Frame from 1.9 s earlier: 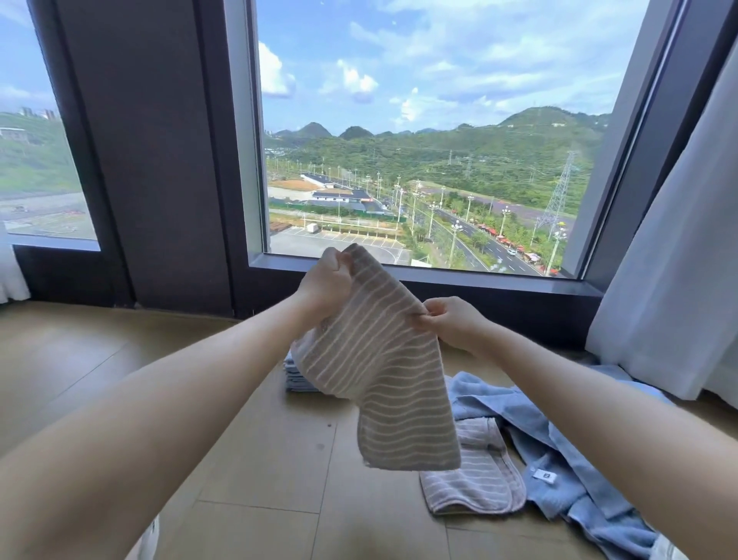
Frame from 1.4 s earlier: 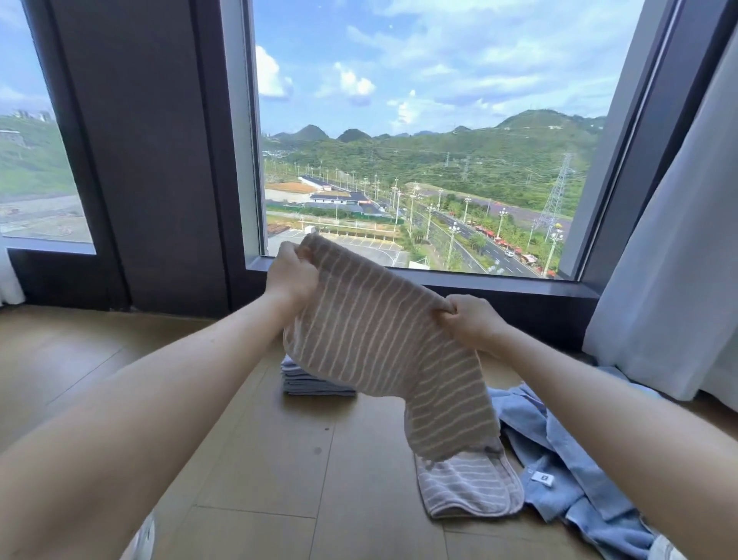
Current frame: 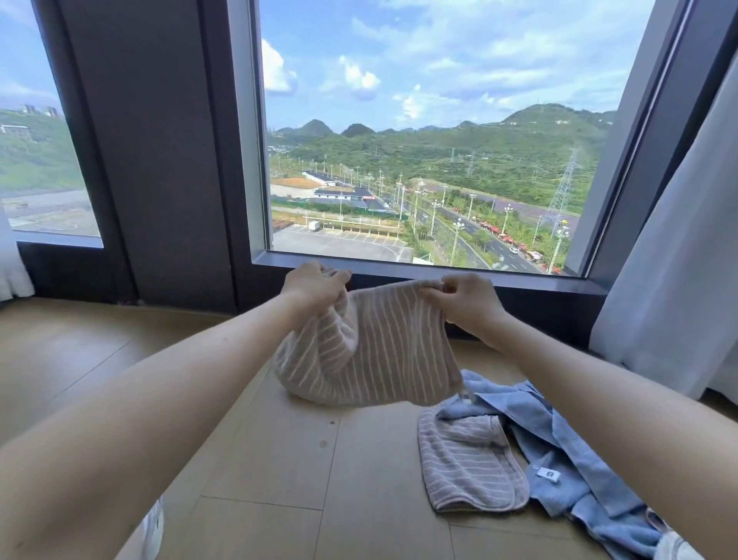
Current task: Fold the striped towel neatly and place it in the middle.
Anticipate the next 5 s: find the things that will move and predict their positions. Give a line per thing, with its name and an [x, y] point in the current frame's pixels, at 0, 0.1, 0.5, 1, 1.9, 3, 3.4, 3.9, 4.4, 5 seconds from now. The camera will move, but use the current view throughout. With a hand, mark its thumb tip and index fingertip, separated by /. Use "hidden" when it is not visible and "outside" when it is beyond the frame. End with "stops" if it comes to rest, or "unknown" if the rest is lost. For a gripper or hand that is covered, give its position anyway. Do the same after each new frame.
beige striped towel: [375, 344] [379, 364] [377, 346] [369, 352] [374, 351] [386, 362] [374, 357] [342, 355] [387, 325] [395, 363]
left hand: [345, 269]/[336, 283] [334, 275]/[329, 296] [345, 258]/[345, 277] [383, 274]/[382, 280] [352, 285]/[367, 286] [340, 328]/[351, 329] [339, 352]/[342, 348] [319, 361]/[320, 354] [365, 335]/[367, 331] [371, 395]/[377, 387]
right hand: [420, 288]/[434, 308] [428, 286]/[433, 305] [421, 279]/[424, 291] [393, 270]/[389, 296] [427, 335]/[425, 334] [435, 328]/[435, 325] [418, 361]/[421, 358] [391, 355]/[392, 354] [438, 328]/[435, 324] [424, 393]/[416, 390]

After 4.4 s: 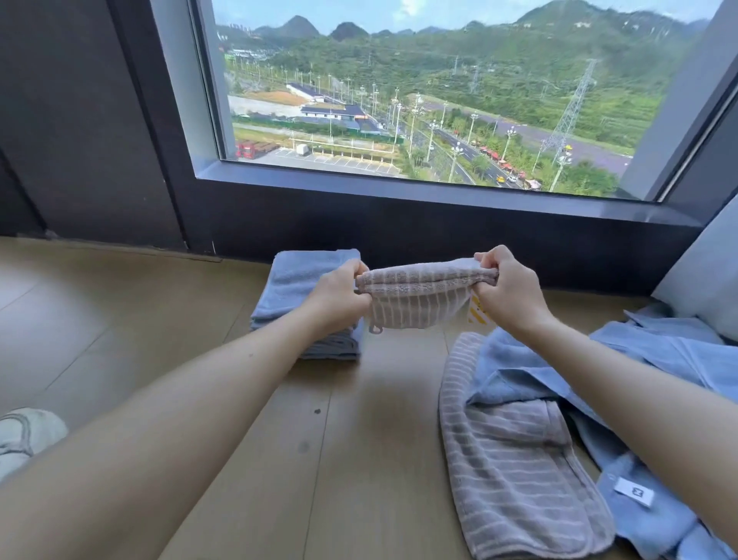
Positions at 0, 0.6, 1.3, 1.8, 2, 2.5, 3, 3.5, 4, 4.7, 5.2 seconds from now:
beige striped towel: [421, 293] [430, 347] [439, 354] [442, 272] [422, 303] [427, 344] [408, 436] stops
beige striped towel: [517, 464] [517, 464] [517, 464] [517, 464] [517, 464] [517, 464] [516, 482] [538, 432] [567, 435] [486, 319] [508, 517]
left hand: [365, 291]/[369, 286] [372, 369]/[380, 357] [390, 350]/[392, 348] [392, 289]/[396, 285] [386, 327]/[389, 322] [371, 363]/[375, 330] [468, 419]/[449, 414] [547, 348]/[550, 356] [613, 210]/[604, 210] [445, 97]/[450, 107] [446, 179]/[433, 189]
right hand: [484, 280]/[484, 275] [447, 366]/[436, 361] [442, 354]/[448, 364] [465, 257]/[463, 254] [452, 307]/[455, 294] [452, 347]/[448, 343] [510, 387]/[499, 377] [563, 353]/[545, 345] [662, 231]/[601, 163] [616, 312]/[541, 382] [581, 240]/[558, 254]

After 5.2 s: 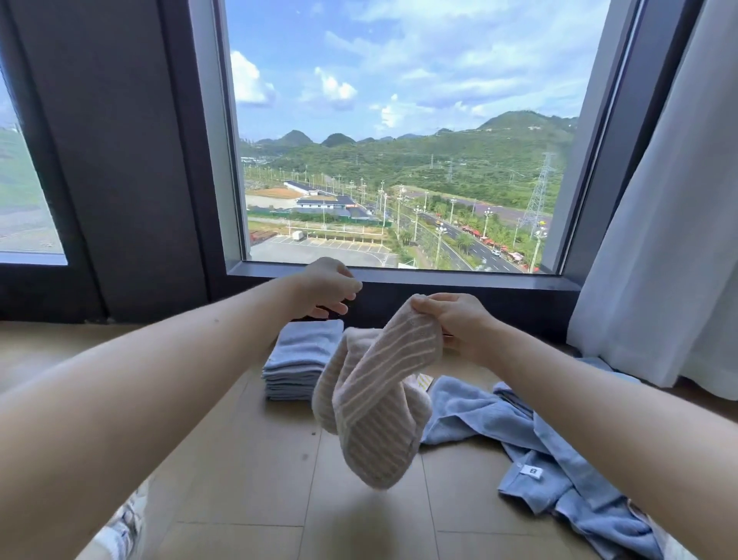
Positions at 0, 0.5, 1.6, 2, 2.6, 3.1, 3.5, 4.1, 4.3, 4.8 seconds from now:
beige striped towel: [378, 395] [408, 419] [381, 406] [396, 427] [376, 418] [394, 448] [374, 423] [373, 430] [372, 434] [349, 419]
left hand: [358, 283]/[357, 286] [389, 304]/[389, 303] [327, 285]/[324, 294] [383, 320]/[381, 315] [368, 332]/[374, 306] [391, 325]/[395, 317] [365, 302]/[365, 302] [363, 306]/[361, 303] [377, 308]/[374, 304] [390, 309]/[379, 299]
right hand: [406, 302]/[405, 308] [382, 293]/[396, 293] [409, 326]/[412, 332] [377, 312]/[375, 313] [399, 322]/[398, 322] [385, 323]/[387, 325] [396, 320]/[402, 331] [398, 298]/[398, 312] [370, 311]/[374, 320] [392, 293]/[370, 323]

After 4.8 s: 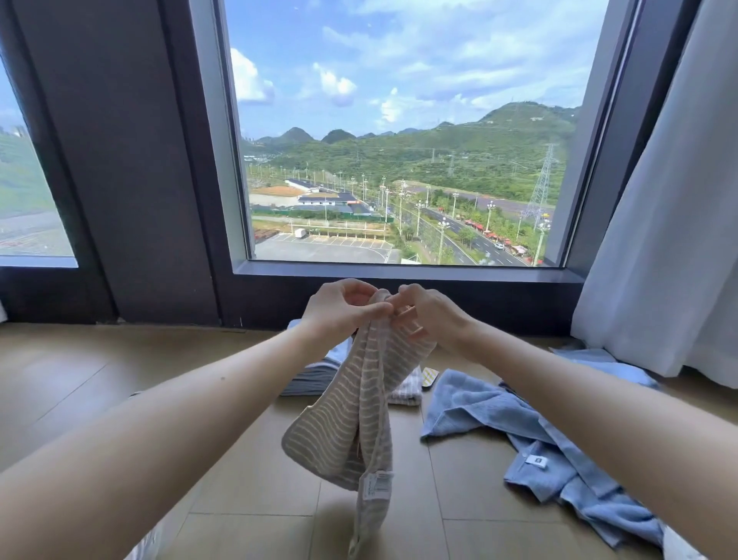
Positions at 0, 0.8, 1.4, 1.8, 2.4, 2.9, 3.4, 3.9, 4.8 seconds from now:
beige striped towel: [360, 410] [371, 390] [382, 394] [395, 393] [407, 397] [380, 401] [382, 389] [394, 341] [379, 333]
left hand: [395, 304]/[384, 294] [364, 286]/[371, 283] [332, 295]/[341, 294] [343, 304]/[346, 303] [370, 310]/[361, 299] [376, 287]/[384, 294] [393, 269]/[397, 277] [312, 252]/[320, 255] [264, 284]/[270, 285]
right hand: [397, 288]/[376, 318] [419, 321]/[420, 318] [436, 300]/[444, 305] [448, 295]/[445, 282] [412, 284]/[414, 285] [397, 328]/[396, 329] [411, 337]/[417, 345] [445, 305]/[451, 318] [487, 289]/[478, 295]

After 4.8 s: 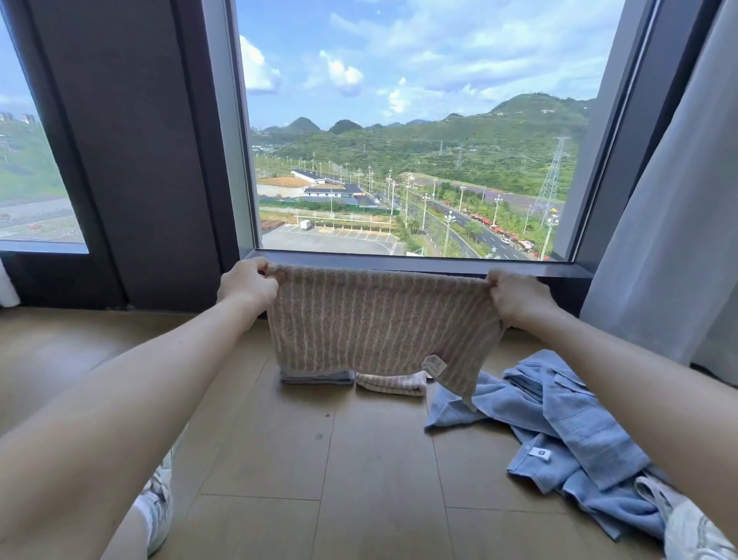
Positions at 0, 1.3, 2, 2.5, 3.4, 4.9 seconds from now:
beige striped towel: [386, 323] [379, 342] [382, 360] [399, 373] [389, 353] [404, 319]
left hand: [273, 271]/[279, 273] [251, 290]/[260, 295] [300, 282]/[297, 309] [406, 295]/[404, 311] [390, 303]/[397, 291] [349, 274]/[350, 276]
right hand: [497, 281]/[486, 287] [484, 305]/[490, 305] [468, 304]/[478, 322] [416, 278]/[402, 317] [420, 329]/[415, 314] [463, 281]/[461, 281]

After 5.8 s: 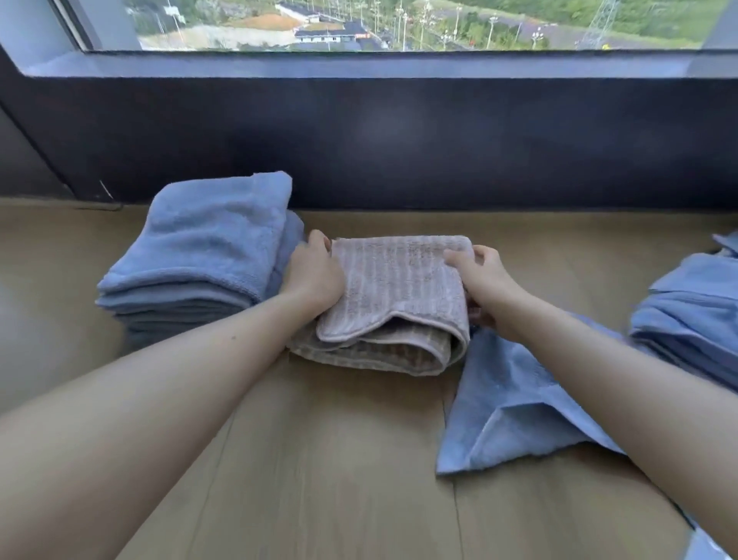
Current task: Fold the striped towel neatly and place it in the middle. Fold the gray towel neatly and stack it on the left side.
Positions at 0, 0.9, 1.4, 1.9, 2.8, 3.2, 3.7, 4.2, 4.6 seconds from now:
beige striped towel: [398, 289] [363, 311] [362, 318] [350, 310] [350, 310] [350, 310] hidden hidden hidden
blue-gray towel: [530, 398] [530, 398] [530, 398] [530, 398] outside hidden hidden hidden hidden
left hand: [328, 252]/[324, 245] [354, 310]/[361, 276] [306, 345]/[351, 295] [312, 339]/[347, 289] outside/[679, 262] unknown
right hand: [443, 254]/[463, 249] [392, 306]/[407, 268] [415, 308]/[416, 268] [417, 297]/[427, 266] outside/[695, 238] unknown

